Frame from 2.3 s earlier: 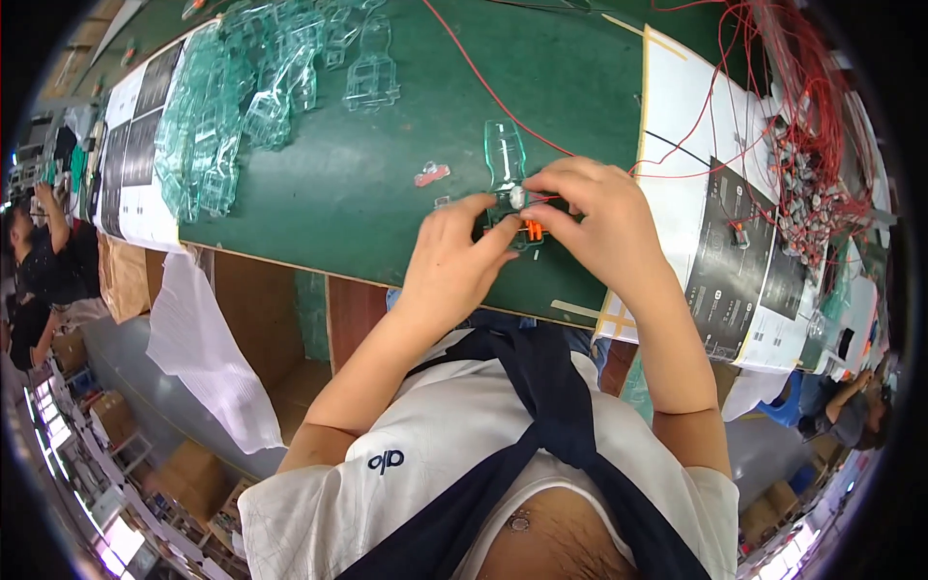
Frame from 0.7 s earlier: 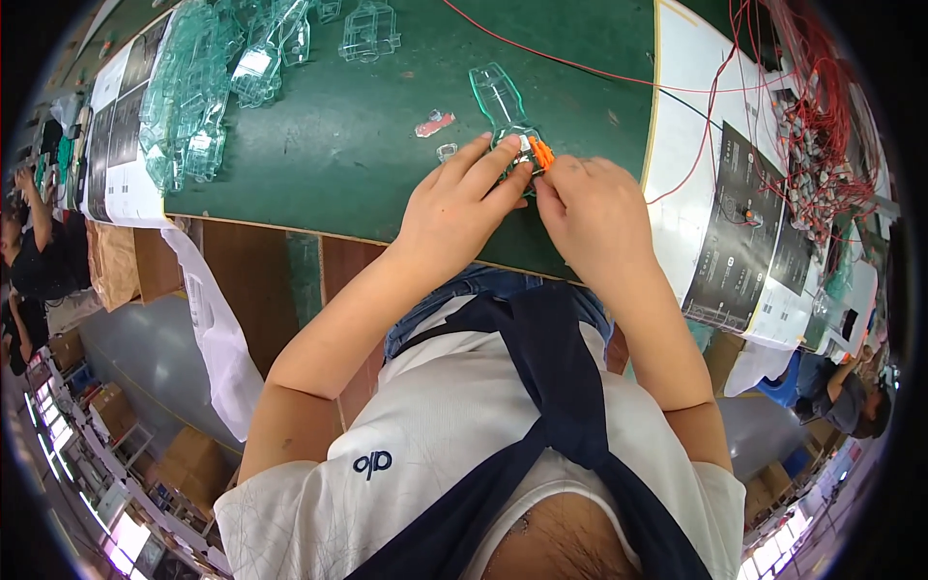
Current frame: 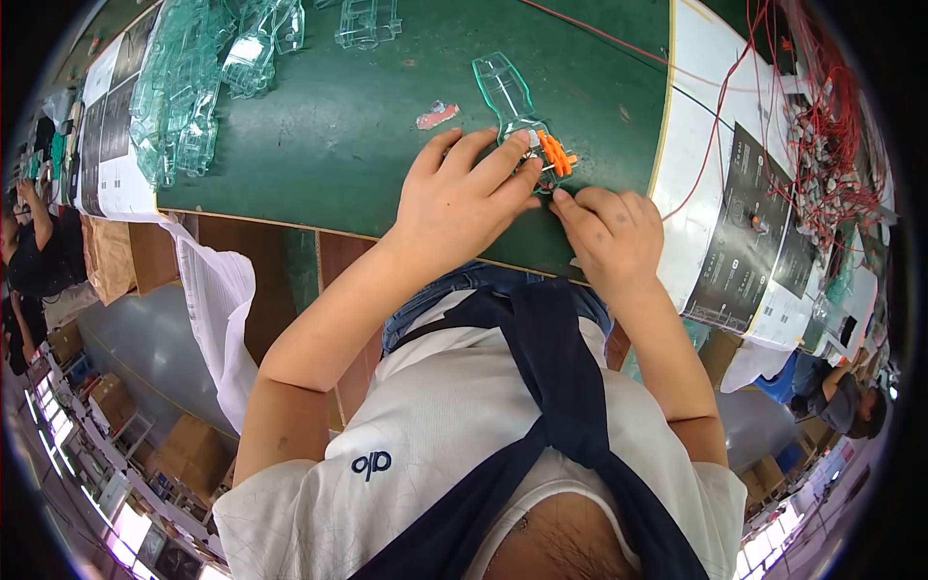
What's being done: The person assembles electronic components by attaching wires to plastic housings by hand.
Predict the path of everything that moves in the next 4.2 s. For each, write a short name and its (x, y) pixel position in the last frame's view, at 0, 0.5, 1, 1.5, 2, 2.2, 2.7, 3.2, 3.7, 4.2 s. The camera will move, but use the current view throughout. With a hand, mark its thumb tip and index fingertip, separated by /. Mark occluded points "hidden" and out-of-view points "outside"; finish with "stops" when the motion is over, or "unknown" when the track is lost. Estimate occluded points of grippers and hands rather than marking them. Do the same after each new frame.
clear green housing with orange part: (522, 123) (541, 155) (527, 118) (528, 137) (530, 129) (570, 161) hidden outside outside outside
clear green plastic cover: (368, 17) (368, 17) (600, 55) (526, 121) (527, 111) (569, 153) hidden outside outside outside
small motor with red and black wires: (529, 139) (531, 136) (534, 133) (527, 146) (531, 142) (498, 28) outside outside outside outside
small motor with red and black wires: (758, 225) (758, 225) (758, 225) (758, 225) (758, 225) (758, 225) (758, 225) (758, 225) (740, 270) (831, 318)
left hand: (528, 198)/(534, 163) (551, 195)/(540, 167) (544, 197)/(539, 136) (530, 194)/(482, 100) (534, 208)/(496, 107) (533, 206)/(528, 140) outside outside outside unknown
right hand: (564, 211)/(568, 199) (387, 42)/outside (598, 132)/(596, 43) (531, 198)/(558, 121) (517, 183)/(543, 120) (530, 207)/(548, 134) (633, 135)/(630, 106) (727, 191)/(734, 165) (725, 271)/(741, 262) (818, 328)/(821, 312)

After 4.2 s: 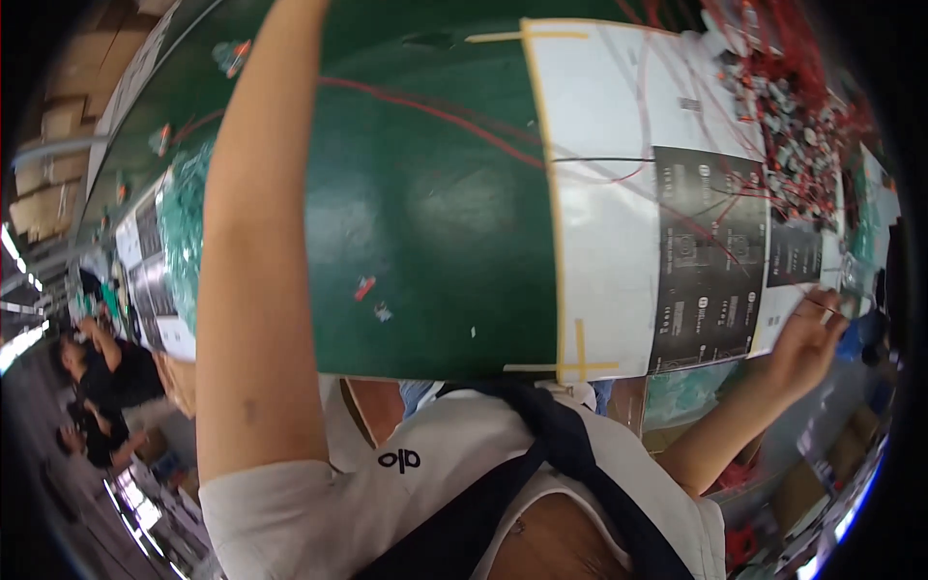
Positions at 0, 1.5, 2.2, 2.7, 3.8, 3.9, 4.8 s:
clear green housing with orange part: hidden (440, 265) (429, 260) (437, 260) (463, 263) (448, 246) (443, 270)
clear green plastic cover: hidden (236, 264) (236, 264) (236, 264) (211, 295) (239, 298) (432, 261)
small motor with red and black wires: (845, 304) (452, 269) (446, 269) (446, 271) hidden hidden (427, 295)
left hand: outside (459, 302)/(457, 281) (462, 292)/(460, 271) (469, 299)/(461, 273) (495, 294)/(477, 278) (495, 298)/(474, 279) (482, 304)/(413, 254)
right hand: (832, 322)/(835, 299) (502, 297)/(511, 291) (476, 296)/(479, 294) (501, 305)/(496, 288) (267, 207)/(224, 227) (313, 202)/(255, 218) (472, 320)/(473, 247)

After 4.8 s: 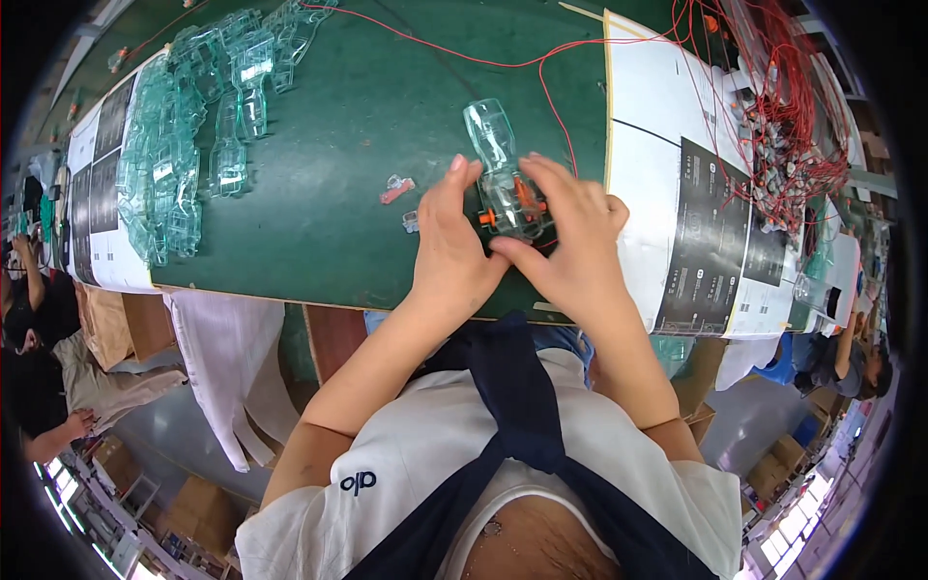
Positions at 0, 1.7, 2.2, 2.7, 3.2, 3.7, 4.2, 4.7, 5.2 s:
clear green housing with orange part: (505, 181) outside (135, 34) stops
clear green housing with orange part: (715, 39) (715, 39) (715, 39) (687, 6) outside (526, 179) (528, 171) stops
clear green plastic cover: (500, 167) outside (135, 34) stops
small motor with red and black wires: (508, 191) hidden hidden outside outside hidden hidden hidden hidden
small motor with red and black wires: hidden hidden (760, 254) (797, 320) (771, 259) (510, 188) (516, 187) (534, 184) (532, 182)
left hand: (511, 239)/(473, 159) outside outside outside (479, 25)/(458, 8) (483, 248)/(493, 210) (497, 234)/(507, 203) (506, 224)/(523, 201) (511, 227)/(526, 199)
right hand: (508, 249)/(536, 168) (572, 114)/(565, 87) (752, 251)/(758, 249) (798, 322)/(803, 316) (759, 283)/(775, 238) (533, 204)/(534, 182) (537, 185)/(546, 181) (536, 245)/(546, 247) (567, 235)/(573, 238)

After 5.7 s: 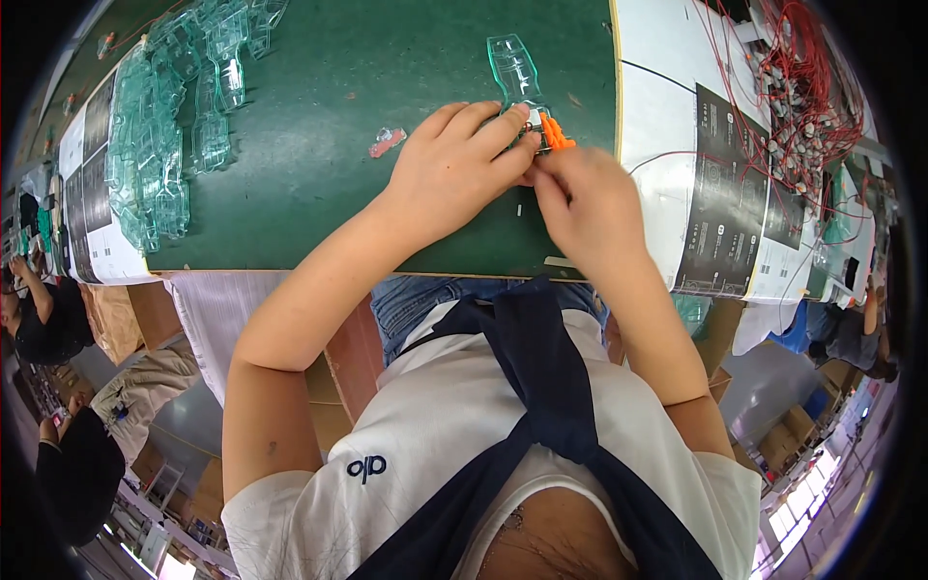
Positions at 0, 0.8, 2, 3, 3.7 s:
clear green housing with orange part: (526, 104) (516, 104) (541, 92) (546, 104) (549, 106)
clear green plastic cover: hidden hidden (617, 66) (544, 91) (546, 90)
left hand: (516, 167)/(531, 135) (533, 181)/(530, 142) (570, 174)/(559, 131) (551, 167)/(528, 89) (561, 191)/(537, 109)
right hand: (551, 177)/(557, 174) (554, 219)/(551, 190) (637, 102)/(641, 56) (557, 166)/(572, 99) (536, 176)/(561, 102)

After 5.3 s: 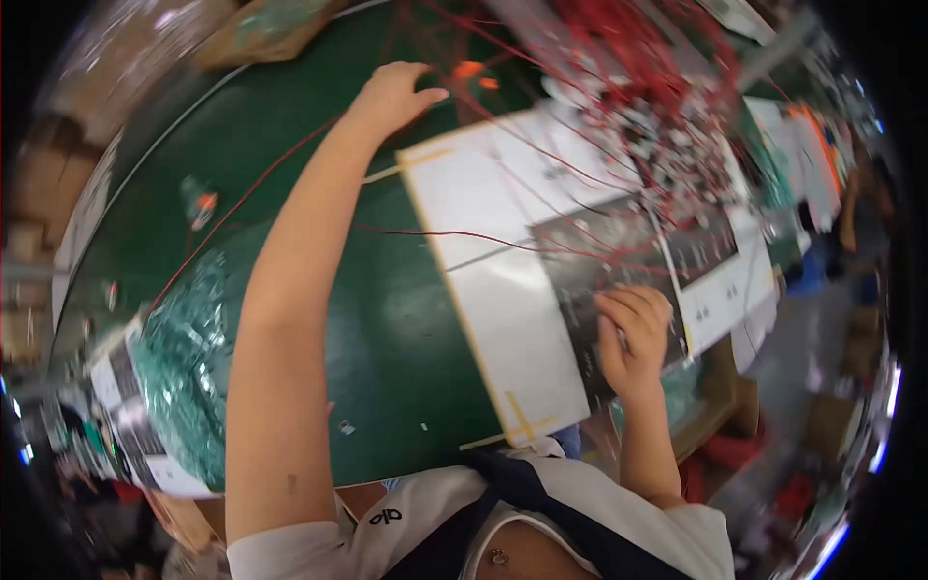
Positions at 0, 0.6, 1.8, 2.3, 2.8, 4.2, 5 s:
clear green housing with orange part: (473, 87) (197, 166) (396, 349) (399, 341) (400, 347) (407, 337) (413, 350)
small motor with red and black wires: hidden (709, 226) (848, 370) (666, 393) (388, 368) (411, 355) (404, 358)
left hand: (433, 89)/(429, 76) (174, 195)/(177, 160) (412, 392)/(417, 356) (408, 392)/(400, 360) (413, 399)/(399, 379) (419, 390)/(412, 369) (432, 385)/(409, 374)
right hand: (602, 321)/(596, 301) (705, 222)/(714, 209) (837, 356)/(844, 345) (690, 28)/outside (406, 374)/(403, 358) (436, 397)/(436, 396) (327, 358)/(313, 354)

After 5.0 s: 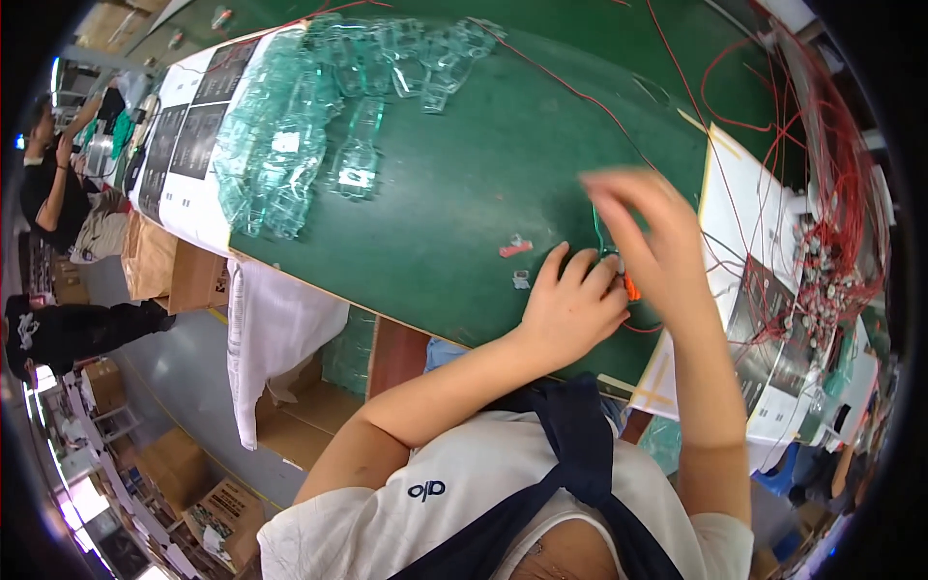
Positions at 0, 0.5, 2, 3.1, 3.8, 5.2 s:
clear green housing with orange part: (613, 264) (607, 254) (605, 257) (615, 254) (640, 72) outside
clear green housing with orange part: hidden hidden (793, 151) (793, 151) (793, 151) (695, 51)
clear green plastic cover: hidden (456, 57) (658, 247) (615, 241) (632, 56) outside
small motor with red and black wires: (616, 265) (609, 275) (604, 265) (607, 261) (603, 93) hidden
left hand: (615, 306)/(614, 282) (605, 317)/(606, 294) (599, 314)/(606, 259) (588, 309)/(591, 229) (609, 137)/(606, 93) (651, 29)/(627, 13)
right hand: (602, 207)/(592, 191) (485, 44)/(453, 33) (641, 306)/(659, 249) (590, 294)/(619, 248) (629, 256)/(644, 198) (785, 326)/(789, 334)

